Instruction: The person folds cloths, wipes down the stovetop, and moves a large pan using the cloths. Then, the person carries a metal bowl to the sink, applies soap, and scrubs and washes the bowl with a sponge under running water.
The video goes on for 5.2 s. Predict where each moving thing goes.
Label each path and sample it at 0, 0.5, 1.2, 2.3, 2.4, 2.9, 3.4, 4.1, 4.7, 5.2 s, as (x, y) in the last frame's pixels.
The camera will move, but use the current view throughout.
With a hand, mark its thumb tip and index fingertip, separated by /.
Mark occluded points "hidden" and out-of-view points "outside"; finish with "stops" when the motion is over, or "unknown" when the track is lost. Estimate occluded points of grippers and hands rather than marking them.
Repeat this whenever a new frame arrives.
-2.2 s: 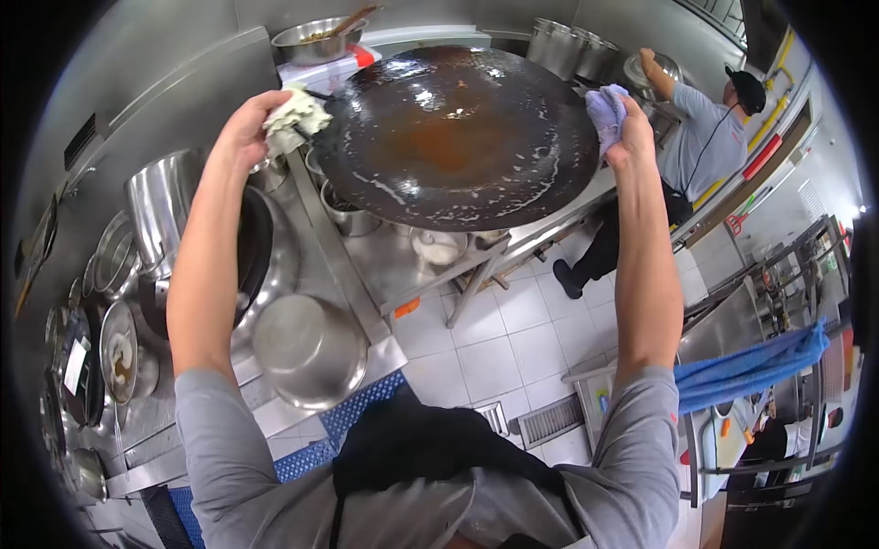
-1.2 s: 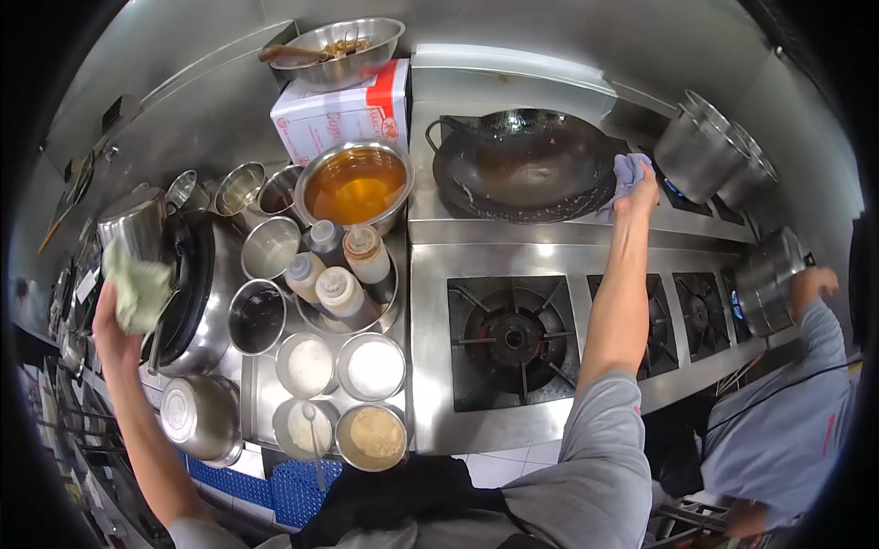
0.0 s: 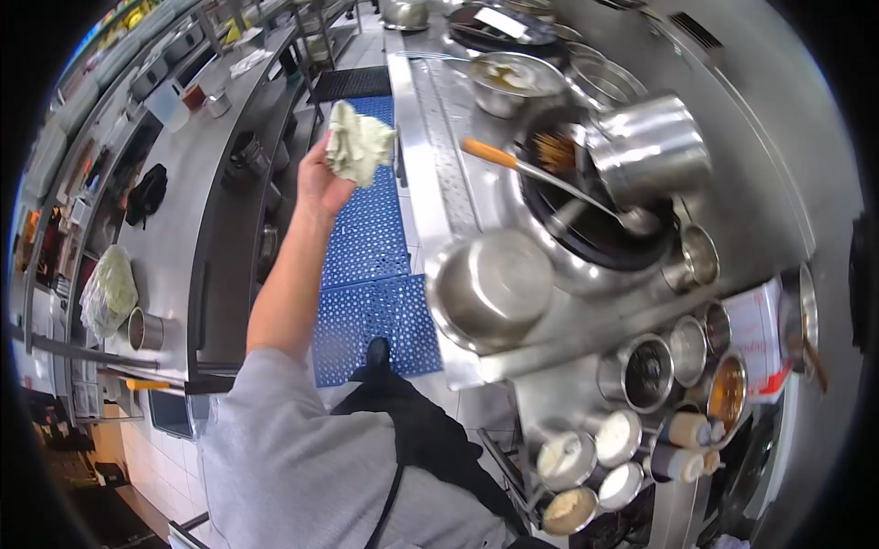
pale green cloth: (358, 143) (309, 118) (267, 139) (300, 100) (303, 97) (295, 114) (320, 89) (302, 105) (313, 99) (304, 108)
purple cloth: (728, 541) (468, 141) (349, 71) hidden hidden hidden hidden hidden hidden hidden
long-handled mesh strainer: (515, 74) (515, 74) (515, 74) (515, 74) (515, 74) (515, 74) (515, 74) (512, 77) (555, 29) (566, 19)
left hand: (327, 133)/(352, 118) (283, 112)/(307, 103) (264, 128)/(271, 126) unknown
right hand: outside/(749, 534) (502, 126)/(492, 111) (363, 56)/(349, 60) unknown

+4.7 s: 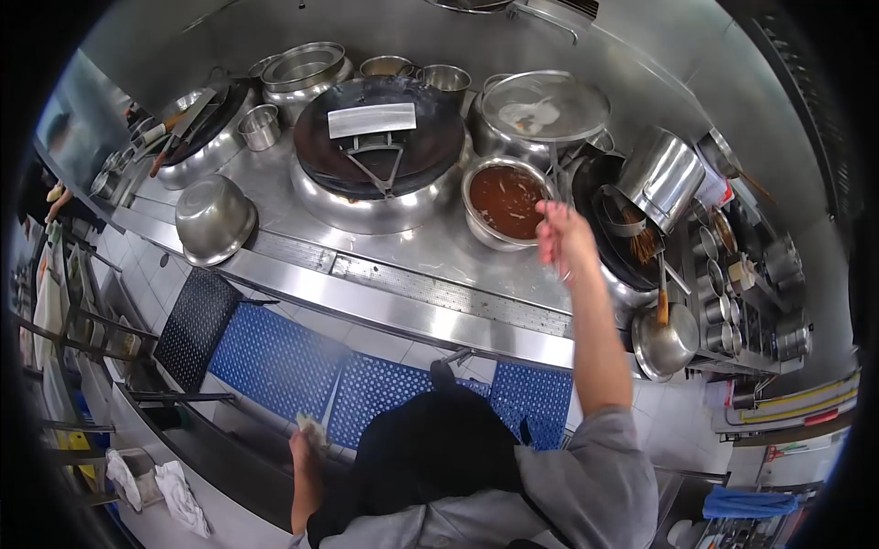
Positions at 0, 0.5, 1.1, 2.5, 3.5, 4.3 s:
pale green cloth: (312, 434) (315, 453) (312, 449) (242, 428) (296, 309) (282, 252)
long-handled mesh strainer: (544, 107) (443, 52) (404, 62) (516, 188) stops
left hand: (308, 426)/(312, 423) (307, 440)/(309, 440) (306, 435)/(310, 434) (238, 442)/(229, 421) (203, 347)/(204, 339) (183, 260)/(182, 255)
right hand: (555, 205)/(541, 208) (494, 93)/(495, 89) (478, 78)/(471, 70) (368, 326)/(362, 309) (280, 295)/(276, 304) (265, 236)/(265, 238)

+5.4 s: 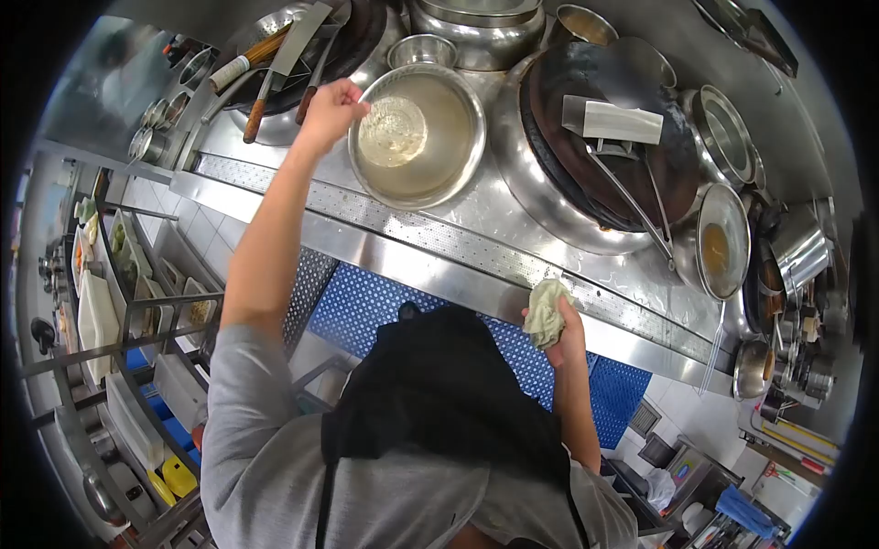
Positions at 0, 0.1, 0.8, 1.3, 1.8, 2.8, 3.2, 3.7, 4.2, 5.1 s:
pale green cloth: (547, 312) (545, 300) (377, 289) (326, 485) (360, 536) (360, 536) (360, 536) (360, 536) hidden hidden
large steel mixing bowl: (416, 136) (421, 135) (430, 138) (430, 138) (430, 138) (426, 135) (429, 135) (446, 139) (702, 371) (728, 473)
left hand: (368, 110)/(362, 104) (362, 135)/(355, 133) (361, 302)/(335, 277) (317, 493)/(311, 494) (328, 488)/(306, 481) (353, 152)/(358, 146) (345, 158)/(350, 151) (358, 180)/(360, 173) (668, 407)/(674, 398) (755, 447)/(753, 447)
right hand: (563, 296)/(546, 288) (567, 287)/(544, 274) (367, 272)/(353, 279) (327, 368)/(332, 374) (358, 317)/(359, 325) (443, 196)/(446, 196) (440, 190)/(447, 195) (481, 219)/(488, 215) (677, 443)/(676, 444) (713, 491)/(712, 491)

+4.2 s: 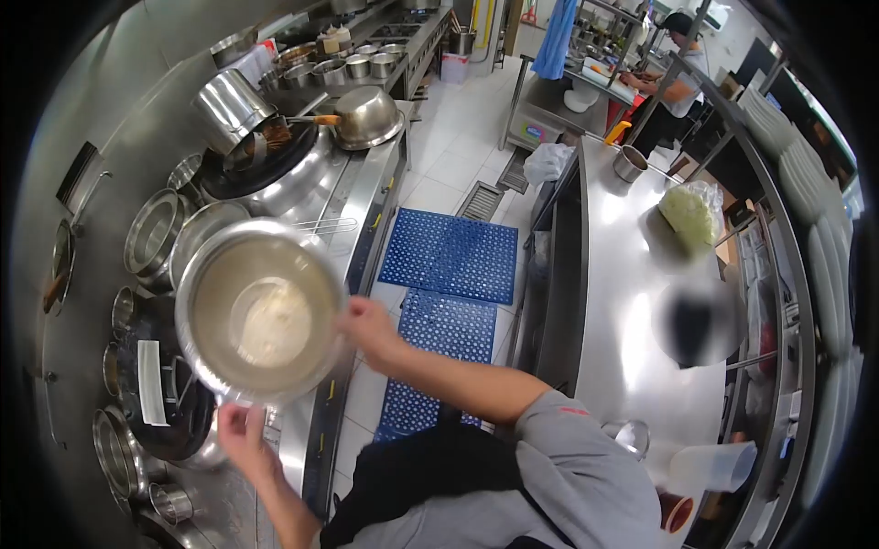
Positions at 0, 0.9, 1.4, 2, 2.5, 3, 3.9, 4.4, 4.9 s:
large steel mixing bowl: (262, 312) (492, 96) (470, 52) (496, 26) (504, 19) (523, 15) (552, 3) (588, 10) (588, 19)
left hand: (256, 408)/(243, 409) (439, 81)/(441, 83) (443, 41)/(443, 42) (467, 16)/(470, 14) (466, 15)/(467, 14) (503, 8)/(505, 8) (522, 2)/(523, 3) (537, 4)/(536, 4) (566, 6)/(567, 7)
right hand: (332, 327)/(336, 324) (514, 111)/(514, 112) (492, 57)/(493, 58) (507, 31)/(508, 31) (513, 23)/(514, 24) (528, 18)/(529, 19) (555, 10)/(555, 11) (588, 16)/(587, 17) (589, 21)/(588, 22)

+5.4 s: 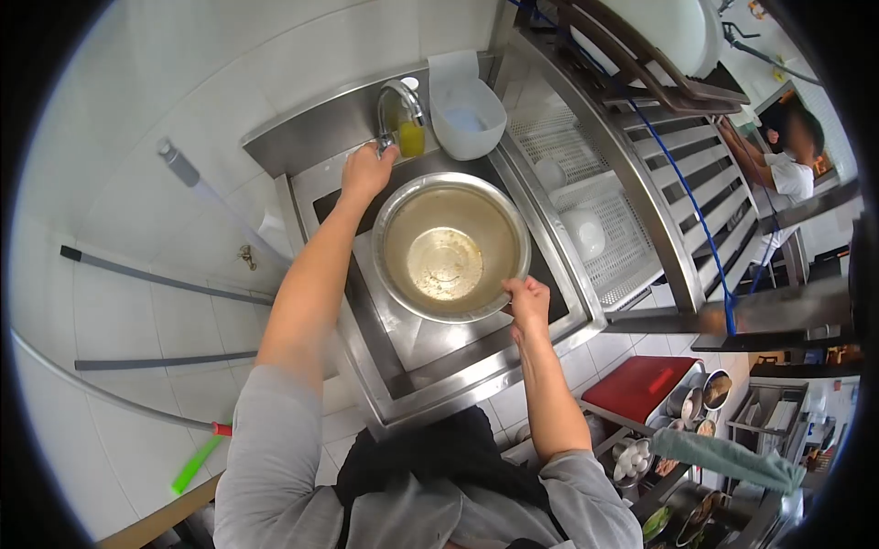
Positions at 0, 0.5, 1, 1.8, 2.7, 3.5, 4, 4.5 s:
large steel mixing bowl: (450, 247) (442, 235) (450, 236) (453, 250) (416, 277) (452, 258) (459, 252) (460, 249)
left hand: (390, 148)/(379, 151) (386, 144)/(381, 153) (370, 178)/(374, 184) (365, 230)/(366, 231) (462, 221)/(457, 193) (392, 178)/(381, 166) (434, 259)/(446, 256) (409, 256)/(405, 256)
right hand: (508, 280)/(507, 284) (499, 259)/(499, 266) (504, 256)/(508, 266) (505, 262)/(508, 272) (433, 318)/(424, 332) (499, 275)/(506, 287) (452, 296)/(458, 294) (509, 236)/(513, 238)

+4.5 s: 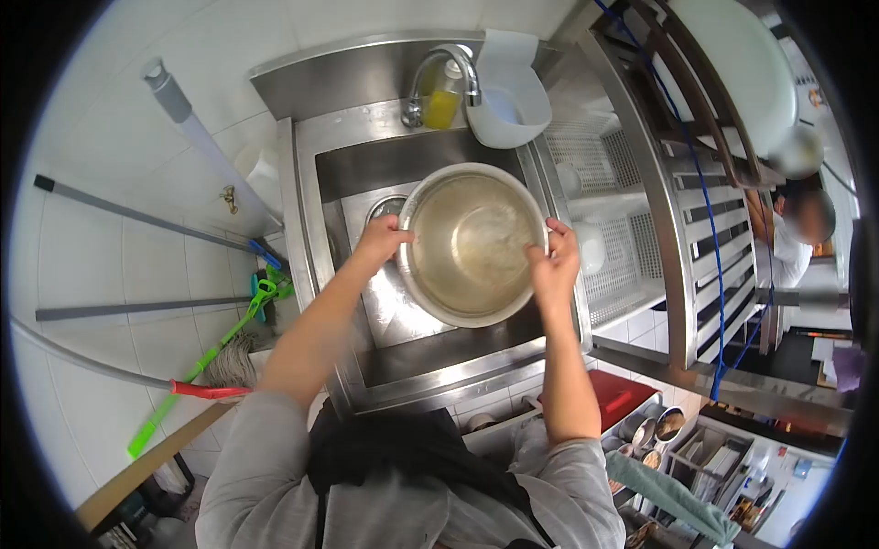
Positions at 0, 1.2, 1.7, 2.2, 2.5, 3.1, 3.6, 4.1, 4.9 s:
large steel mixing bowl: (471, 244) (436, 204) (435, 214) (436, 206) (429, 217) (433, 221) (452, 246) (458, 268) (439, 265)
blue and green sponge: (501, 107) (501, 107) (501, 107) (501, 107) (501, 107) (545, 78) (467, 202) (465, 233) (459, 221)
left hand: (411, 236)/(407, 235) (378, 209)/(372, 214) (374, 216)/(370, 220) (374, 210)/(370, 214) (361, 222)/(362, 222) (373, 231)/(376, 229) (401, 247)/(398, 246) (413, 266)/(414, 264) (404, 243)/(396, 237)
right hand: (530, 247)/(533, 249) (457, 51)/(459, 48) (459, 55)/(462, 48) (452, 61)/(457, 56) (508, 83)/(504, 73) (538, 83)/(542, 66) (467, 206)/(466, 199) (458, 232)/(466, 220) (463, 227)/(460, 216)

